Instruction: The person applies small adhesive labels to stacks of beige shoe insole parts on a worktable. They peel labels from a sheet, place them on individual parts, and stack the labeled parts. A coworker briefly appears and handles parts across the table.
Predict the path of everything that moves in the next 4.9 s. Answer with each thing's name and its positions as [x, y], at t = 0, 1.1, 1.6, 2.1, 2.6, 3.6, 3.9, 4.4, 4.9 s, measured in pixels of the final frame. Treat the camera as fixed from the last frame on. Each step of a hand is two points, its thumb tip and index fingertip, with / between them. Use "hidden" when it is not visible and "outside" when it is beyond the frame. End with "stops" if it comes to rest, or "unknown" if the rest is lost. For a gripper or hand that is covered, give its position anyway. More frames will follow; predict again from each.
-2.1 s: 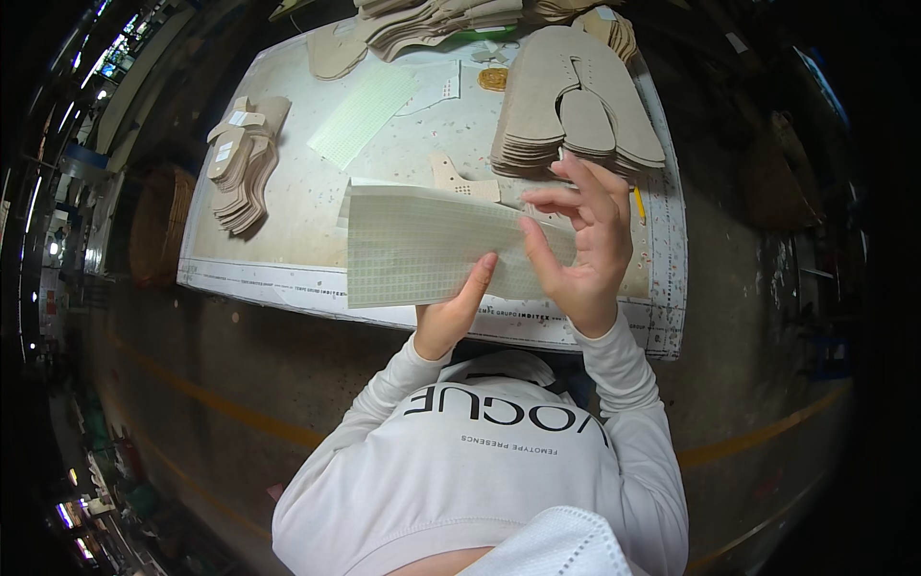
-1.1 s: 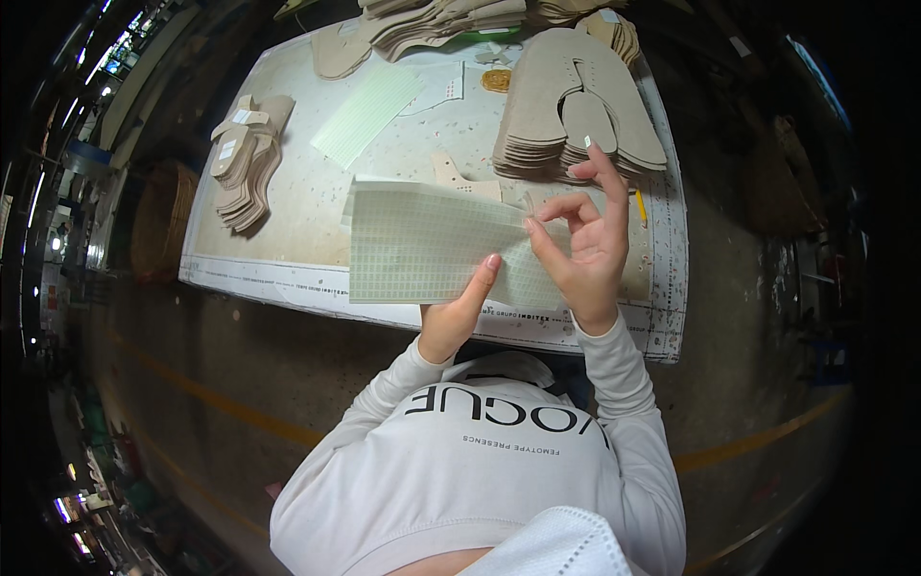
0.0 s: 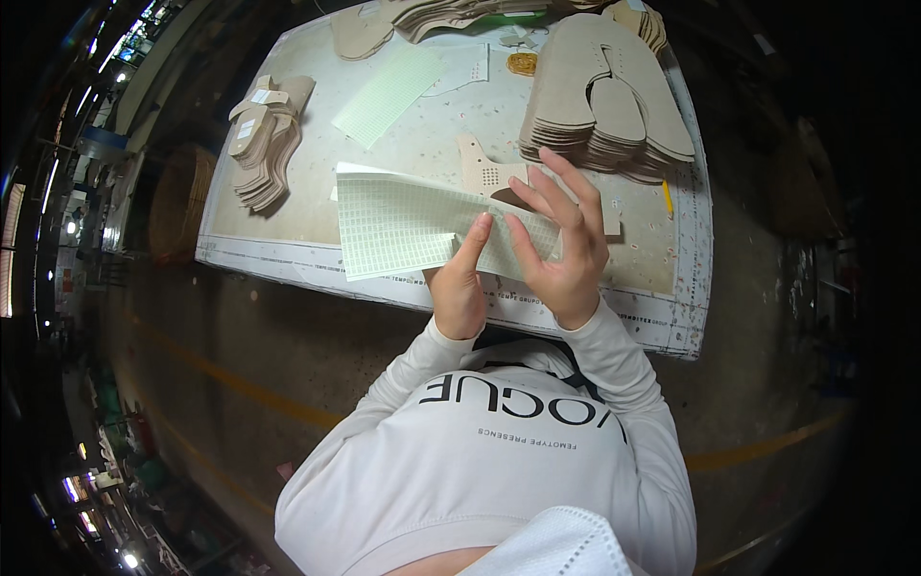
pale green folded label sheet: [440, 225] [438, 211] [435, 213] [376, 158] stops
left hand: [483, 223]/[471, 195] [479, 220]/[459, 197] [483, 227]/[463, 199] [368, 154]/[352, 143] [495, 187]/[488, 164] [491, 187]/[489, 150] [500, 195]/[491, 156] [489, 188]/[488, 158] [482, 181]/[484, 156]
right hand: [514, 211]/[532, 165] [529, 203]/[551, 135] [522, 198]/[554, 121] [574, 175]/[564, 135] [513, 175]/[517, 171] [526, 165]/[509, 123] [520, 169]/[496, 132] [523, 163]/[508, 125] [513, 181]/[488, 126]

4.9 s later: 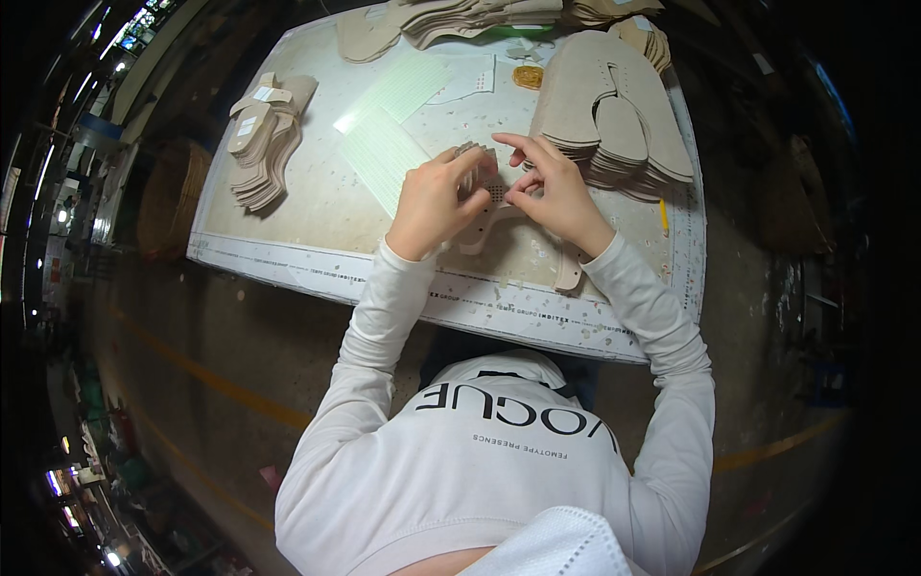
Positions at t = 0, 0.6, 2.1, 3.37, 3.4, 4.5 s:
bunch of beige perforated shoe parts: [492, 192] [492, 188] [490, 185] [528, 189] [543, 190] [587, 241]
left hand: [485, 192]/[489, 168] [483, 189]/[484, 159] [494, 203]/[496, 170] [433, 190]/[396, 149] [428, 193]/[391, 154] [430, 210]/[406, 187]
right hand: [515, 194]/[494, 138] [523, 180]/[535, 152] [532, 177]/[496, 123] [546, 188]/[535, 169] [562, 191]/[550, 170] [423, 163]/[422, 152]

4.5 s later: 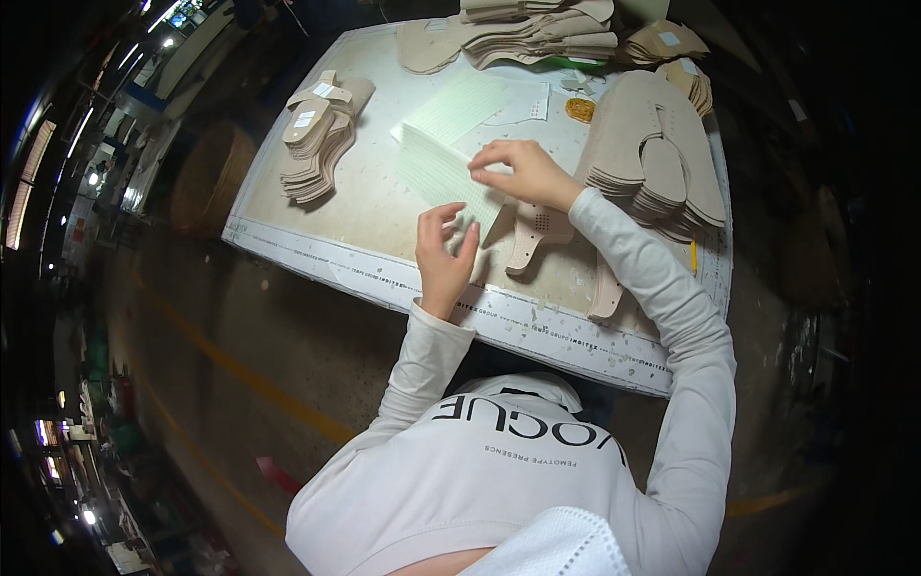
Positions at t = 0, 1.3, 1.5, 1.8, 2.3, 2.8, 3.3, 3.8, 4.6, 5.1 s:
pale green folded label sheet: [449, 179] [558, 268] [558, 266] [557, 267] [553, 272] [549, 272] [547, 276] [541, 276] [456, 197] [456, 197]
stack of beige perforated shoe parts: [537, 228] [537, 228] [537, 228] [537, 228] [537, 228] [537, 228] [537, 228] [537, 228] [536, 226] [530, 258]
bunch of beige perforated shoe parts: [540, 222] [540, 222] [540, 222] [540, 222] [540, 222] [540, 222] [540, 222] [540, 222] [538, 217] [530, 249]
left hand: [476, 227]/[456, 202] [550, 281]/[545, 252] [549, 281]/[544, 252] [550, 283]/[545, 256] [551, 292]/[541, 254] [551, 295]/[544, 257] [552, 293]/[548, 264] [549, 295]/[545, 266] [525, 222]/[531, 184] [530, 269]/[549, 236]
right hand: [476, 180]/[475, 170] [606, 257]/[611, 241] [603, 256]/[610, 244] [603, 257]/[612, 245] [596, 260]/[613, 222] [590, 258]/[608, 223] [586, 261]/[623, 208] [577, 260]/[611, 209] [600, 276]/[603, 251] [610, 260]/[612, 250]

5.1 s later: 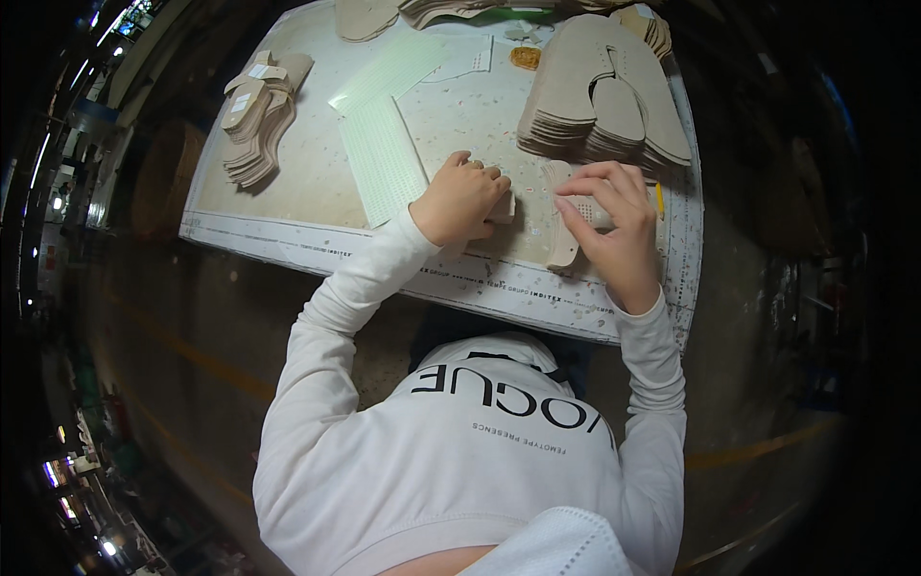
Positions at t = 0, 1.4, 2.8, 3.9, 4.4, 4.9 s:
bunch of beige perforated shoe parts: [482, 203] [474, 205] [470, 195] [467, 188] [460, 193] [496, 196]
left hand: [484, 224]/[500, 188] [477, 215]/[478, 183] [474, 216]/[475, 188] [473, 220]/[483, 190] [471, 221]/[472, 178] [403, 185]/[367, 157]
right hand: [564, 205]/[565, 193] [501, 203]/[490, 181] [509, 197]/[493, 145] [508, 202]/[471, 145] [501, 184]/[493, 155] [518, 194]/[507, 182]

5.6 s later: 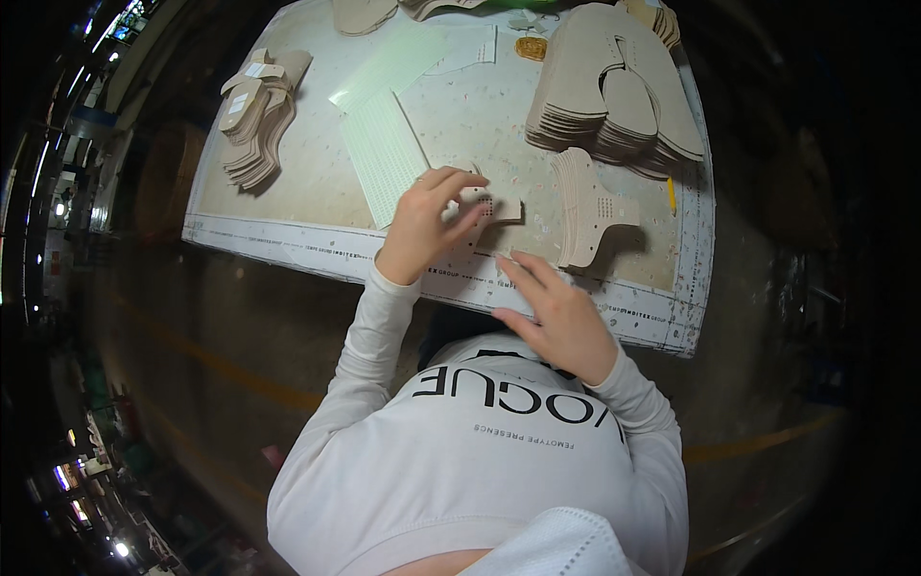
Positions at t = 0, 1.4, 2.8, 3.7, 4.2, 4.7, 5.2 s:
pale green folded label sheet: [384, 157] [384, 157] [572, 241] [561, 251] [564, 255] stops
left hand: [481, 215]/[476, 176] [508, 225]/[525, 190] [507, 229]/[504, 200] [508, 209]/[498, 213] [518, 211]/[507, 213] [523, 213]/[511, 215] [524, 218]/[516, 218]
right hand: [510, 301]/[515, 252] [525, 258]/[525, 239] [637, 211]/[635, 199] [559, 213]/[563, 202] [556, 216]/[552, 190] [552, 217]/[551, 179] [546, 221]/[563, 158]

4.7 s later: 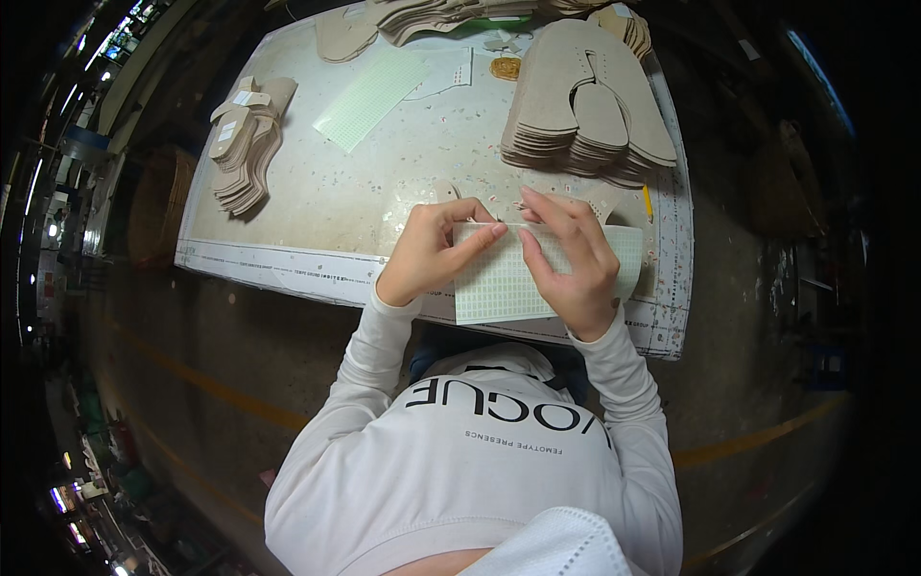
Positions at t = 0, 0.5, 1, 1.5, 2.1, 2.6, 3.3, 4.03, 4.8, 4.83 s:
pale green folded label sheet: [541, 269] [542, 275] [452, 138] [416, 126] stops
left hand: [500, 230]/[489, 233] [501, 235]/[494, 236] [390, 156]/[390, 146] [476, 241]/[478, 210] [472, 260]/[472, 236] [464, 260]/[470, 233] [468, 260]/[473, 235] [461, 253]/[475, 227] [469, 260]/[476, 227] [469, 259]/[476, 223]
right hand: [527, 233]/[522, 196] [522, 237]/[533, 175] [550, 236]/[565, 192] [528, 250]/[518, 234] [492, 242]/[493, 238] [497, 237]/[492, 222] [492, 253]/[479, 203] [491, 251]/[467, 192] [501, 244]/[483, 198] [501, 245]/[482, 200]

